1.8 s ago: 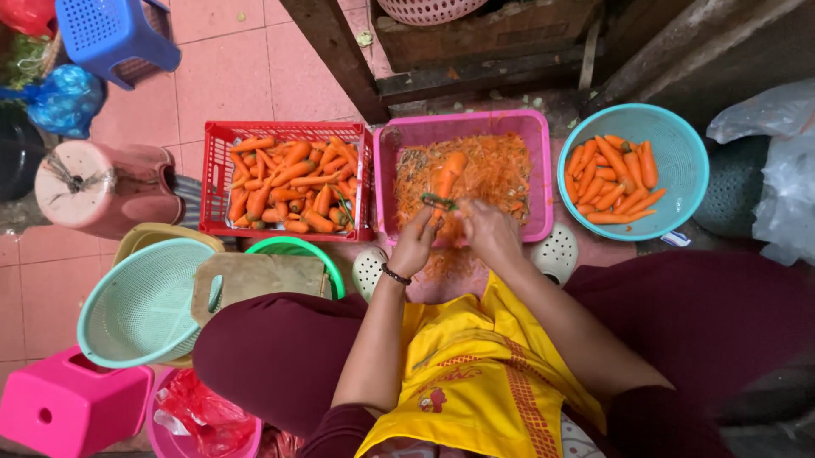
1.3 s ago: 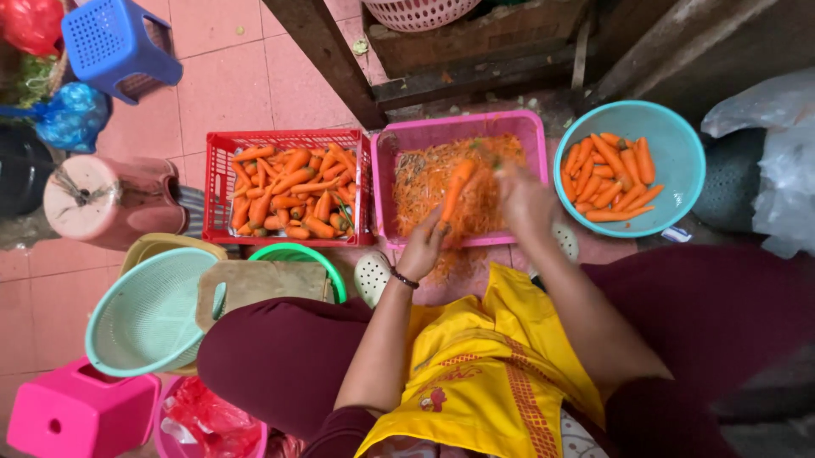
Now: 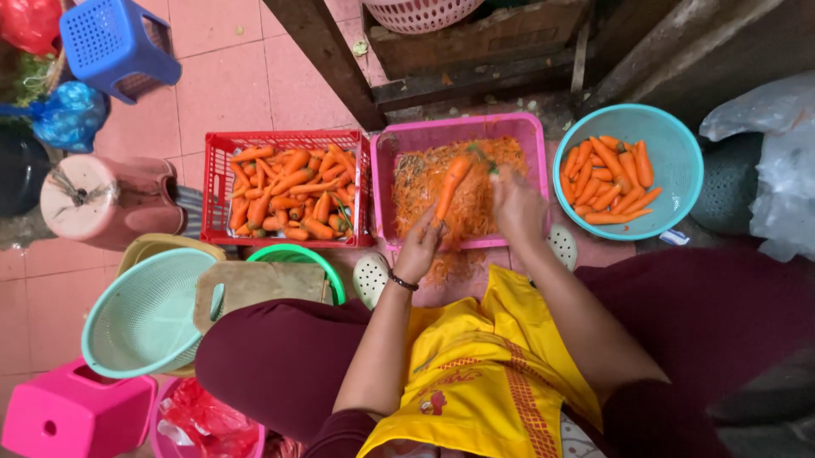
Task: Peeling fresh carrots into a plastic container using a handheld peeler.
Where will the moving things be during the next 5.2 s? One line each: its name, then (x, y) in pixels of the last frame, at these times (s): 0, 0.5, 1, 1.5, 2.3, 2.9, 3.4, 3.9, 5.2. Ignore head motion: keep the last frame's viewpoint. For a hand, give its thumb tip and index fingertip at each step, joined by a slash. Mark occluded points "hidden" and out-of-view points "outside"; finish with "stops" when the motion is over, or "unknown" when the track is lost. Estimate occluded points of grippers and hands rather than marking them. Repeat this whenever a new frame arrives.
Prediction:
orange carrot: (450, 190) (452, 191) (453, 189) (453, 191) (432, 185) (444, 185) (446, 183) (470, 197) (442, 191)
green-handled peeler: (489, 164) (499, 155) (482, 156) (468, 175) (437, 210) (440, 206) (444, 204) (501, 162) (450, 192)
left hand: (438, 226)/(442, 203) (436, 223)/(444, 202) (435, 223)/(442, 199) (434, 224)/(442, 201) (428, 222)/(428, 195) (434, 218)/(433, 191) (435, 218)/(434, 192) (455, 227)/(460, 201) (433, 216)/(434, 195)
right hand: (490, 180)/(499, 177) (496, 170)/(506, 174) (490, 176)/(493, 171) (479, 190)/(480, 184) (454, 218)/(458, 213) (459, 217)/(464, 216) (458, 214)/(464, 210) (480, 173)/(494, 183) (465, 208)/(470, 208)

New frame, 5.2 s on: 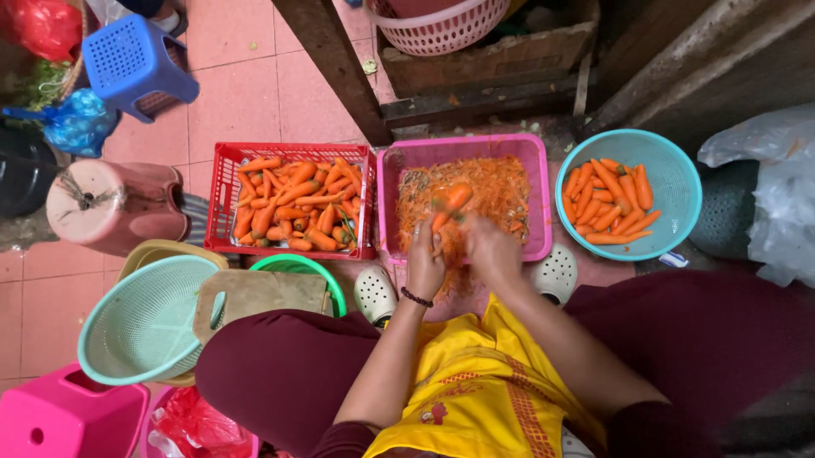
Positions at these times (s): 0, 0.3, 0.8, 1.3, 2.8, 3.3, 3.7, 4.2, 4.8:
orange carrot: (446, 212) (442, 209) (445, 209) (468, 224) (447, 218) (443, 214) (446, 218) (443, 218) (469, 246)
green-handled peeler: (453, 214) (459, 207) (451, 218) (494, 188) (493, 187) (481, 191) (469, 195) (455, 216) (496, 198)
left hand: (437, 237)/(438, 216) (434, 234)/(433, 208) (435, 236)/(433, 211) (455, 243)/(461, 224) (437, 238)/(436, 218) (431, 236)/(440, 223) (429, 239)/(436, 221) (428, 237)/(439, 224) (460, 254)/(468, 235)
right hand: (468, 230)/(473, 230) (474, 223)/(479, 216) (465, 227)/(472, 219) (475, 204)/(488, 200) (496, 207)/(501, 208) (494, 212)/(500, 206) (487, 216)/(485, 205) (469, 230)/(473, 230) (483, 207)/(489, 209)

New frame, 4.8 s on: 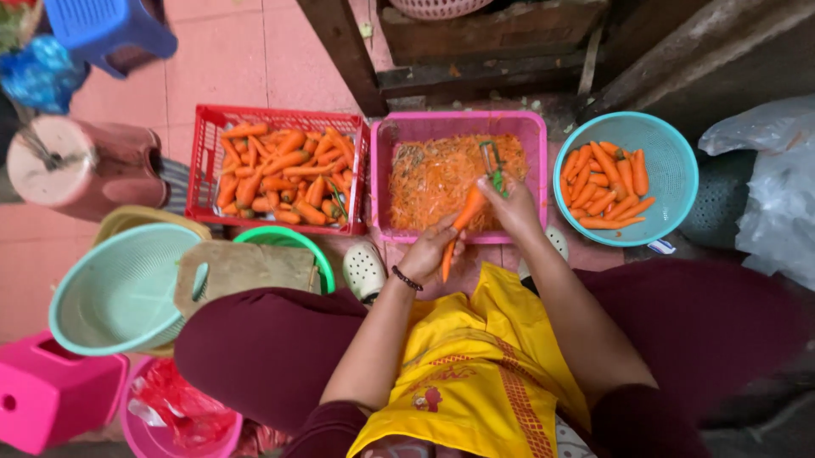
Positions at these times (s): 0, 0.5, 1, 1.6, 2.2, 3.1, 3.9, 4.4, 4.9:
orange carrot: (462, 221) (454, 203) (450, 210) (447, 201) (453, 194) (434, 219) (448, 226) (436, 221) (430, 228)
green-handled peeler: (494, 172) (456, 203) (475, 181) (474, 184) (457, 200) (449, 206) (484, 174) (481, 177) (446, 207)
left hand: (453, 228)/(462, 210) (446, 213)/(457, 205) (450, 210)/(453, 182) (448, 208)/(455, 185) (449, 212)/(454, 187) (427, 192)/(430, 173) (440, 201)/(447, 185) (429, 195)/(433, 186) (419, 196)/(421, 180)
right hand: (480, 181)/(485, 184) (474, 216)/(475, 206) (482, 196)/(491, 189) (484, 197)/(491, 197) (473, 210)/(478, 205) (462, 214)/(466, 210) (490, 192)/(492, 190) (483, 193)/(489, 190) (465, 221)/(464, 212)

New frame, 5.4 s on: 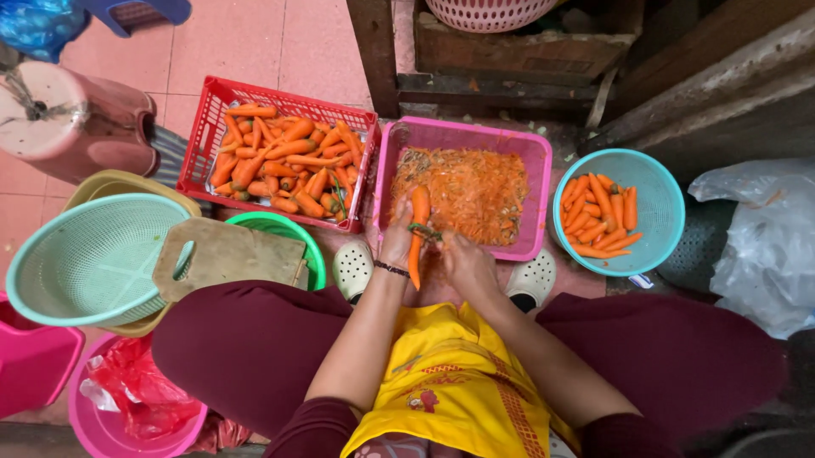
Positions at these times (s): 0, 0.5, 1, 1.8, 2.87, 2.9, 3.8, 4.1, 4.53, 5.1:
orange carrot: (416, 234) (424, 237) (424, 239) (421, 240) (435, 240) (435, 238) (438, 237) (439, 238) (440, 237) (434, 240)
green-handled peeler: (430, 235) (437, 232) (438, 233) (461, 209) (463, 206) (468, 199) (480, 196) (485, 193) (477, 196) (457, 207)
left hand: (410, 203)/(412, 193) (417, 205)/(421, 190) (419, 206)/(423, 197) (417, 207)/(427, 209) (449, 235)/(444, 204) (449, 235)/(445, 204) (438, 227)/(447, 208) (437, 224)/(446, 212) (442, 217)/(451, 238) (429, 215)/(449, 236)
right hand: (444, 249)/(447, 243) (451, 248)/(451, 239) (453, 246)/(455, 239) (470, 224)/(473, 226) (475, 222)/(476, 219) (479, 218)/(481, 216) (481, 214)/(484, 212) (483, 209)/(487, 211) (477, 214)/(481, 217) (464, 221)/(469, 217)

